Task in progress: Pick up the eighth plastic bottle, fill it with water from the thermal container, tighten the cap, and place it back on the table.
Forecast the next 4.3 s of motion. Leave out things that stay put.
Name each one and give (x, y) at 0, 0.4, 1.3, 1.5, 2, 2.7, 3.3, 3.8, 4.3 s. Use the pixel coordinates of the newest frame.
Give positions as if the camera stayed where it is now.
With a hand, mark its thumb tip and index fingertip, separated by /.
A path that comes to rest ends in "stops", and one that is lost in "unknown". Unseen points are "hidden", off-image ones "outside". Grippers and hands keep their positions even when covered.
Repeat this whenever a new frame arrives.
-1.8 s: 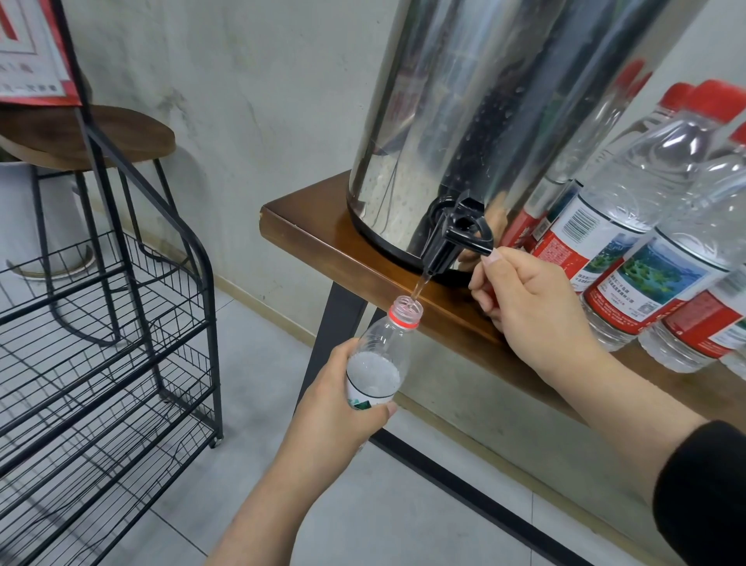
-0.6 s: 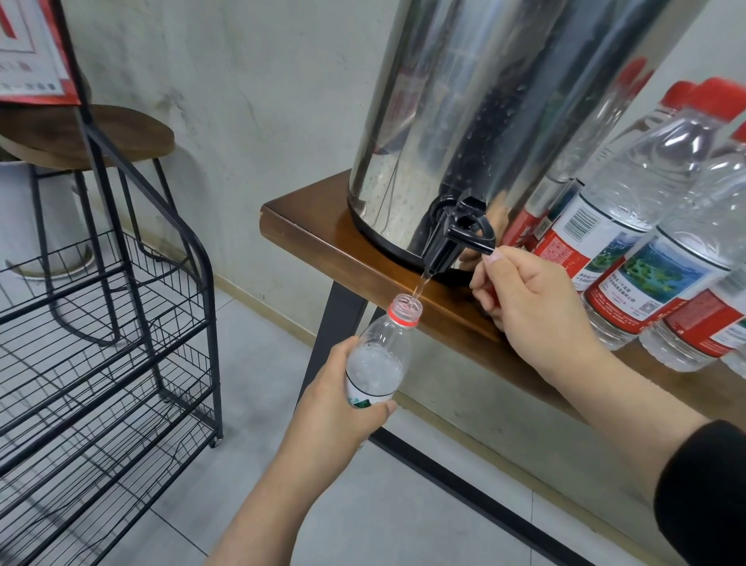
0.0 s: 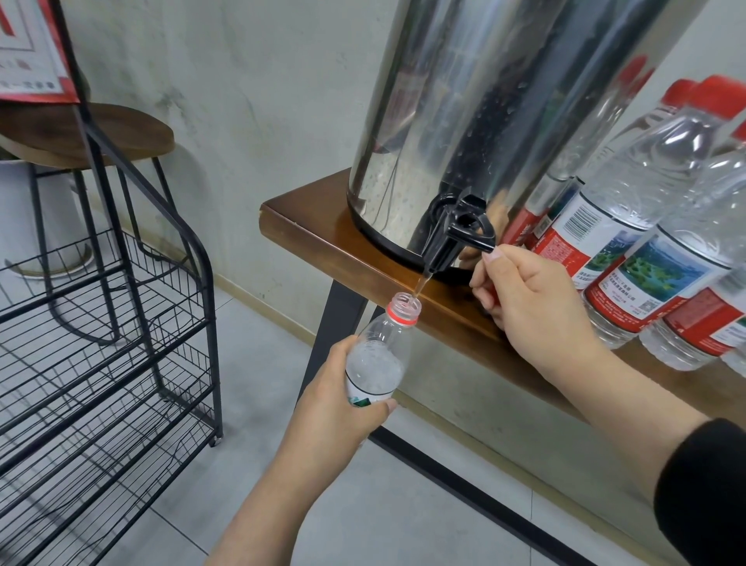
red bottle cap: hidden hidden hidden hidden hidden hidden hidden (546, 253) (533, 238)
right hand: (491, 249)/(475, 291) (490, 250)/(475, 291) (491, 249)/(475, 291) (490, 248)/(476, 291) (491, 248)/(475, 291) (489, 249)/(474, 292) (492, 244)/(474, 255) (486, 228)/(450, 192) (448, 246)/(437, 206)

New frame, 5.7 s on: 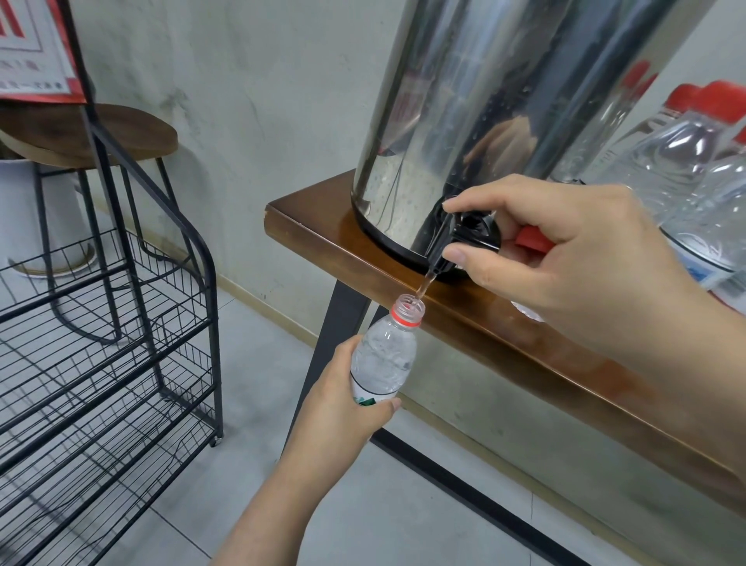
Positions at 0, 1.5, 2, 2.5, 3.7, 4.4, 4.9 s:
red bottle cap: (534, 239) (530, 242) (561, 253) (591, 263) hidden hidden hidden
black tap lever: (477, 230) (477, 229) (501, 176) stops
right hand: (451, 248)/(445, 219) (453, 239)/(448, 217) (495, 163)/(477, 187) (598, 218)/(541, 209) unknown

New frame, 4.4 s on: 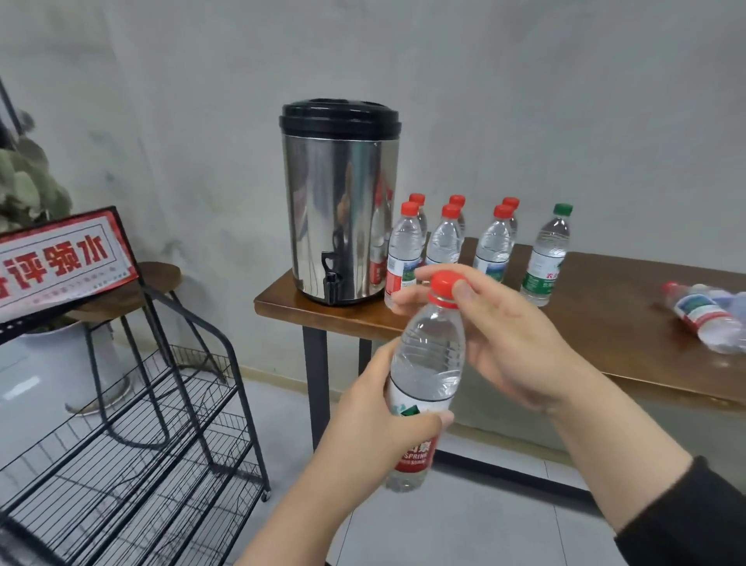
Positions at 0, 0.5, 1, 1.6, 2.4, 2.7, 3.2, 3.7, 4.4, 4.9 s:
clear plastic bottle with red and white label: (424, 385) (451, 374) (456, 367) (456, 360) (447, 362) (447, 365) (462, 371) (484, 350) (490, 281) (481, 272)
red bottle cap: (448, 284) (490, 275) (489, 255) (487, 243) (473, 255) (472, 260) (496, 267) (534, 264) (510, 221) (499, 220)
left hand: (448, 418)/(427, 345) (474, 408)/(460, 335) (482, 396)/(464, 329) (483, 395)/(462, 326) (472, 392)/(454, 324) (475, 393)/(456, 325) (489, 395)/(472, 331) (513, 371)/(493, 310) (517, 289)/(488, 260) (509, 281)/(475, 250)
right hand: (452, 287)/(416, 282) (483, 274)/(456, 280) (485, 258)/(451, 255) (495, 240)/(455, 248) (485, 247)/(445, 246) (479, 247)/(442, 247) (491, 259)/(466, 271) (509, 259)/(496, 267) (539, 228)/(532, 226) (552, 275)/(541, 271)

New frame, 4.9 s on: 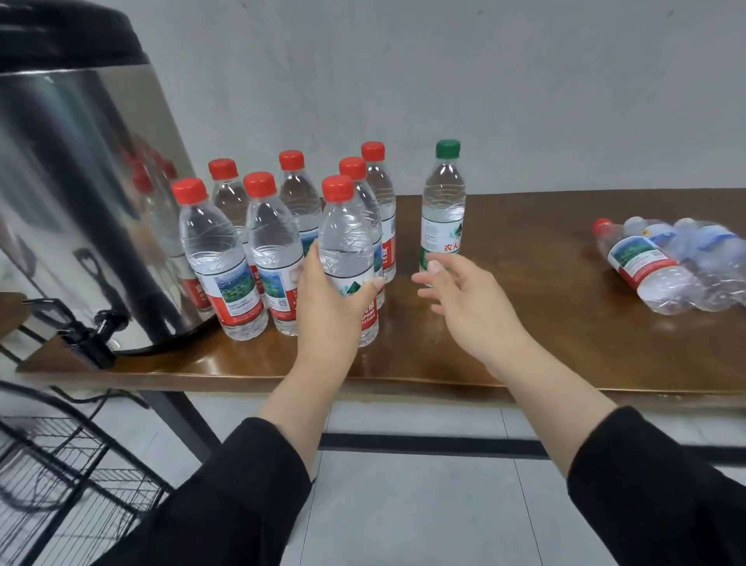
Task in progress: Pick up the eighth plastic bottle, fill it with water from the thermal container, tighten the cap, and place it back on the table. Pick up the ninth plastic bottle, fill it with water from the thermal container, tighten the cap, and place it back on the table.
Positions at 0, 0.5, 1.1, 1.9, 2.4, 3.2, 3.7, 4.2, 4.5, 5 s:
clear plastic bottle with red and white label: (349, 265) (349, 288) stops
clear plastic bottle with red and white label: (643, 267) (643, 267) (633, 267) (440, 319) outside (71, 482) (85, 445) (101, 433) (109, 432) (120, 434)
red bottle cap: (603, 228) (603, 228) (623, 226) (444, 196) (307, 232) (94, 287) hidden hidden hidden hidden
black tap lever: (50, 314) (50, 314) (50, 314) (50, 314) (50, 314) (50, 314) (68, 299) (93, 332) (106, 335) (106, 335)
left hand: (382, 276)/(328, 236) (471, 308)/(463, 288) (515, 322)/(502, 309) (466, 267)/(439, 262) (92, 557)/(47, 428) (129, 471)/(102, 439) (139, 436)/(113, 402) (157, 430)/(120, 392) (162, 431)/(128, 396) (169, 435)/(134, 400)
right hand: (435, 261)/(426, 252) (542, 261)/(550, 240) (606, 262)/(640, 251) (498, 286)/(478, 290) (5, 327)/(122, 375) (46, 254)/(62, 286) (30, 320)/(72, 321) (52, 358)/(52, 329) (88, 329)/(81, 332) (161, 334)/(162, 361)

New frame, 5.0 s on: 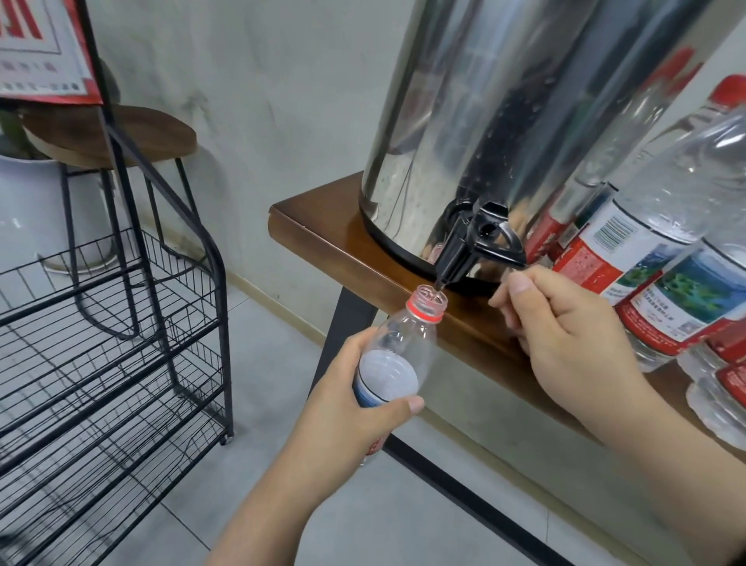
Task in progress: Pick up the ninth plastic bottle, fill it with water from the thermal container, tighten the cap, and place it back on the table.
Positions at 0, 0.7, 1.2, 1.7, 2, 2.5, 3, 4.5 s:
red bottle cap: hidden (527, 314) (529, 319) (507, 317) (498, 315) (496, 294) (497, 293) (491, 296)
right hand: (513, 276)/(494, 312) (527, 274)/(495, 284) (538, 268)/(511, 327) (496, 285)/(488, 305) (492, 292)/(480, 297) (488, 296)/(473, 298) (490, 293)/(472, 301) (481, 297)/(467, 302)

